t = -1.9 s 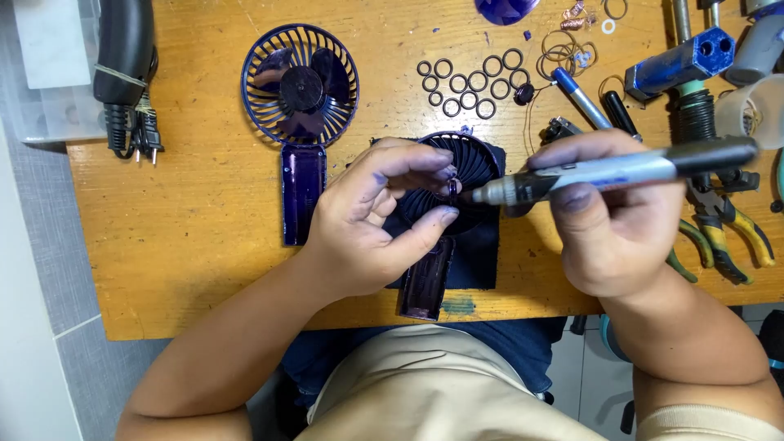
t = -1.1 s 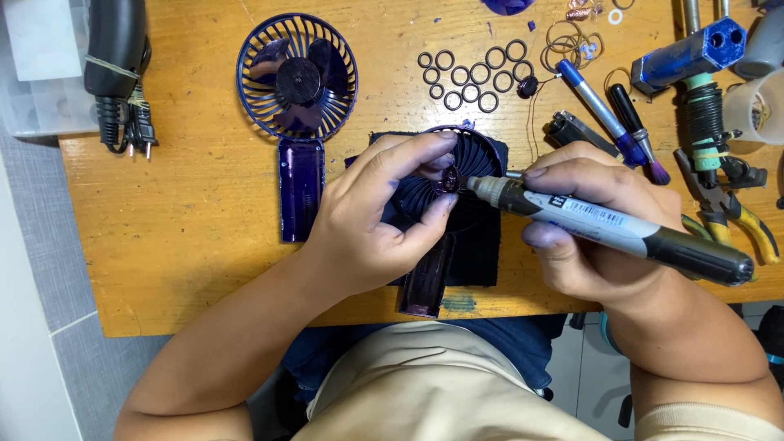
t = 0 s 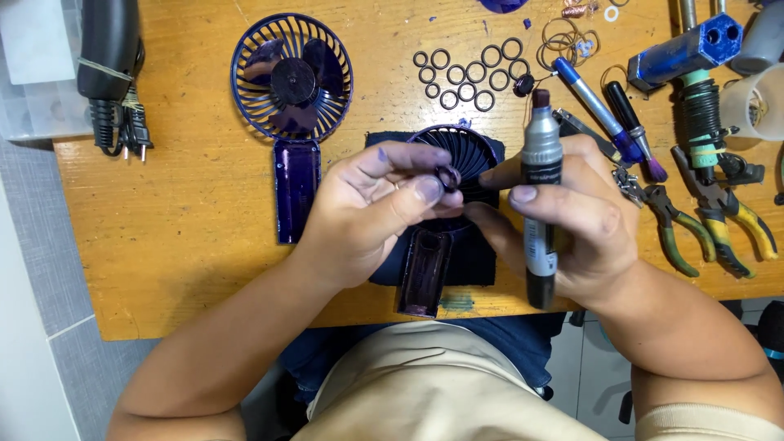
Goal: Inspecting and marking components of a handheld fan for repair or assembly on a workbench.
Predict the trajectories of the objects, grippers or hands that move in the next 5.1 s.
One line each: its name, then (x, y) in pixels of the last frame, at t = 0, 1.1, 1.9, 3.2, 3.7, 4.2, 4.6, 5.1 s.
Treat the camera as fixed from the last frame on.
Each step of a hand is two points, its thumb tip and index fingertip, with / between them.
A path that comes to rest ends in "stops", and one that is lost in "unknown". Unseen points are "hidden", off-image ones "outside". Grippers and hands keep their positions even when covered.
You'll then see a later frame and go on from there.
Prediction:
grey and black permanent marker: (541, 202) (601, 254) (587, 211) (579, 178) (619, 228) (610, 242) (616, 251) (624, 221)
small round purple button cap: (447, 179) (456, 188) (451, 187) (468, 197) (450, 177) (454, 179) stops
left hand: (432, 189)/(440, 161) (441, 201)/(448, 138) (446, 211)/(420, 122) (461, 221)/(419, 173) (446, 194)/(372, 135) (452, 195)/(401, 141) (452, 193)/(413, 150) (449, 198)/(449, 158)
right hand: (472, 209)/(525, 201) (517, 248)/(538, 188) (578, 266)/(554, 190) (527, 184)/(544, 143) (551, 235)/(538, 162) (531, 233)/(529, 178) (532, 239)/(528, 184) (555, 227)/(539, 168)

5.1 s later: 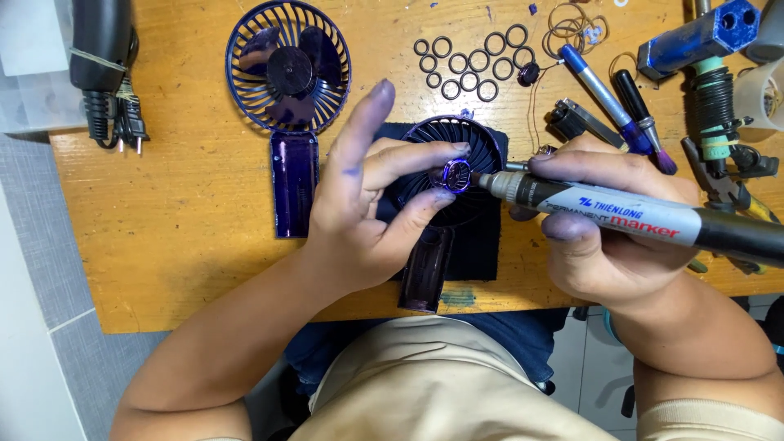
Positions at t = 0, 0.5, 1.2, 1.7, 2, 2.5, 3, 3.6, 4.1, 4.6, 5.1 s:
grey and black permanent marker: (630, 216) (626, 212) (626, 210) (620, 214) (621, 222) (614, 230) (599, 249) (644, 187) (615, 215) (618, 228) (615, 216)
left hand: (449, 191)/(448, 150) (446, 202)/(385, 102) (445, 199)/(394, 97) (443, 197)/(390, 86) (440, 194)/(414, 103) (442, 197)/(426, 101) (449, 206)/(440, 116) (454, 224)/(447, 172) (456, 256)/(437, 232) (448, 244)/(434, 218) (437, 268)/(395, 246)
right hand: (557, 221)/(541, 160) (541, 215)/(539, 161) (548, 214)/(544, 160) (547, 208)/(541, 163) (546, 216)/(540, 168) (544, 219)/(552, 166) (534, 241)/(529, 193) (587, 178)/(615, 124) (556, 196)/(568, 144) (555, 210)/(570, 149) (569, 186)/(583, 145)

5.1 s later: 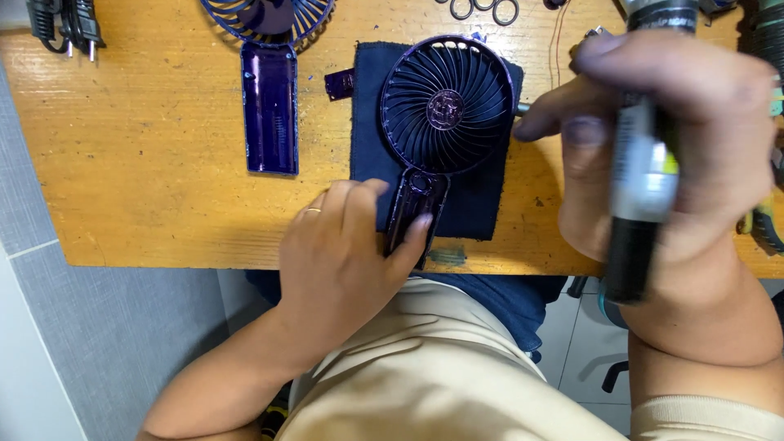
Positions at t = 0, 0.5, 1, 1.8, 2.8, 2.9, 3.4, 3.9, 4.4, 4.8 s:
grey and black permanent marker: (644, 153) (515, 139) (610, 71) (557, 71) (554, 79) (552, 79) (676, 34) (603, 40) (567, 60) (566, 55)
purple fan grille half with handle, no blades: (436, 145) (431, 145) outside outside outside outside (498, 5) (454, 21) (450, 38) (450, 39)
left hand: (424, 219)/(380, 191) (396, 208)/(390, 192) (462, 117)/(454, 80) (453, 133)/(446, 95) (453, 134)/(455, 96) (453, 136)/(455, 98) (447, 120)/(442, 84) (448, 122)/(448, 90) (441, 117)/(430, 123) (439, 124)/(424, 115)
right hand: (591, 112)/(617, 56) (461, 183)/(463, 143) (490, 106)/(541, 62) (476, 89)/(498, 68) (492, 109)/(489, 76) (494, 104)/(486, 73) (523, 87)/(591, 34) (490, 85)/(583, 10) (475, 94)/(547, 40) (475, 105)/(546, 38)

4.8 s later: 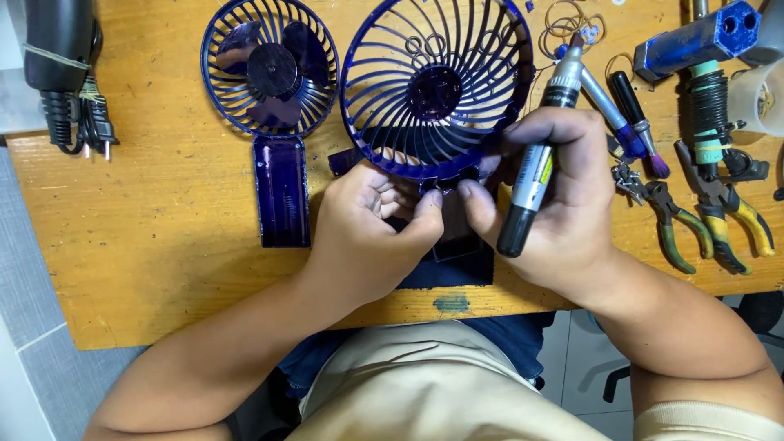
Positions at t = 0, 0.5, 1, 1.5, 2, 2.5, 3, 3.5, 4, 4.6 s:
grey and black permanent marker: (541, 149) (544, 156) (550, 163) (597, 141) (628, 244) (549, 251) (529, 252) (543, 258) (553, 260) (541, 255)
purple fan grille half with handle, no blades: (442, 135) (445, 139) (449, 140) (489, 119) (423, 101) (429, 104) (423, 105) (440, 113) (453, 114) (454, 110)
left hand: (436, 198)/(422, 191) (440, 204)/(432, 192) (437, 205)/(431, 191) (474, 241)/(479, 171) (435, 219)/(467, 172) (439, 228)/(451, 194) (440, 228)/(446, 200) (444, 234)/(448, 212) (444, 236)/(443, 216) (439, 233)/(449, 211)
right hand: (469, 187)/(523, 136) (472, 185)/(525, 144) (481, 191)/(539, 149) (509, 160)/(588, 128) (568, 244)/(566, 178) (482, 242)/(493, 183) (457, 234)/(479, 188) (482, 244)/(480, 196) (491, 249)/(490, 194) (483, 229)/(486, 194)

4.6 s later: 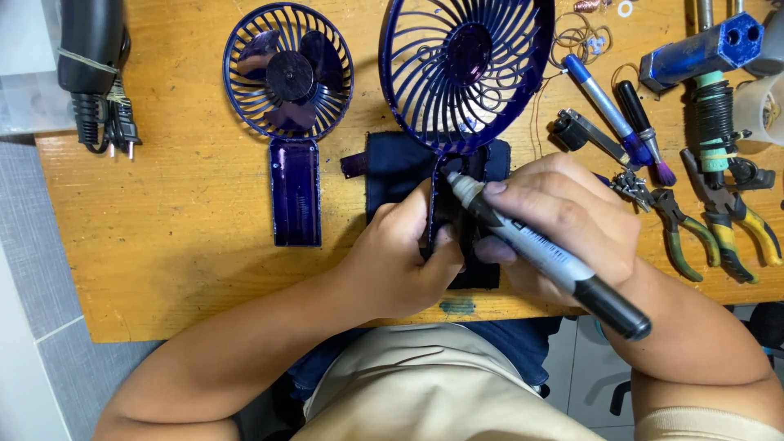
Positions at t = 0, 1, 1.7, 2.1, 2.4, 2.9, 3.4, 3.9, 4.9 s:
grey and black permanent marker: (548, 255) (571, 240) (590, 235) (555, 252) (700, 231) (571, 62) (567, 58) (559, 59) (576, 87)
purple fan grille half with handle, no blades: (464, 115) (450, 113) (453, 111) (456, 112) (438, 100) (417, 192) (428, 208) stops
left hand: (447, 234)/(458, 213) (448, 228)/(458, 206) (449, 230)/(458, 214) (449, 228)/(457, 194) (445, 222)/(466, 204) (430, 275)/(411, 294) (454, 235)/(429, 209) (431, 158)/(426, 163) (443, 170)/(454, 151)
right hand: (491, 229)/(494, 195) (504, 230)/(517, 175) (512, 226)/(513, 180) (498, 249)/(494, 195) (624, 204)/(622, 142) (549, 121)/(550, 50) (543, 114)/(546, 41) (524, 112)/(535, 50) (515, 114)/(531, 71)

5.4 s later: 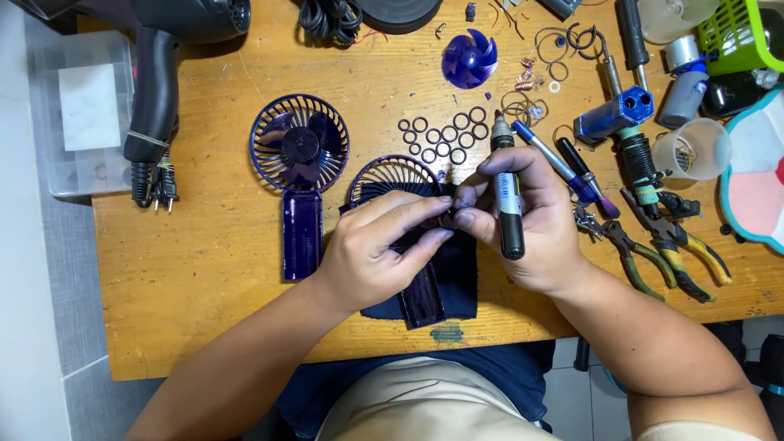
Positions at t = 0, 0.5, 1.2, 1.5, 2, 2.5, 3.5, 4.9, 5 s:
grey and black permanent marker: (506, 186) (541, 240) (539, 250) (542, 251) (539, 250) (546, 257) (547, 260) (571, 151) (588, 140)
small round dark purple cap: (450, 219) (427, 197) (432, 199) (433, 201) (434, 201) (438, 204) (435, 211) (420, 201) (418, 201)
left hand: (442, 227)/(448, 201) (425, 211)/(427, 178) (427, 213)/(427, 181) (428, 216)/(433, 182) (427, 214)/(434, 182) (431, 224)/(441, 185) (428, 227)/(441, 193) (419, 220)/(425, 183) (417, 222)/(423, 185)
right hand: (459, 208)/(484, 166) (497, 245)/(492, 199) (492, 249)/(486, 206) (493, 254)/(487, 211) (489, 252)/(485, 209) (495, 260)/(490, 213) (496, 266)/(487, 220) (537, 163)/(545, 140) (593, 182)/(586, 130)

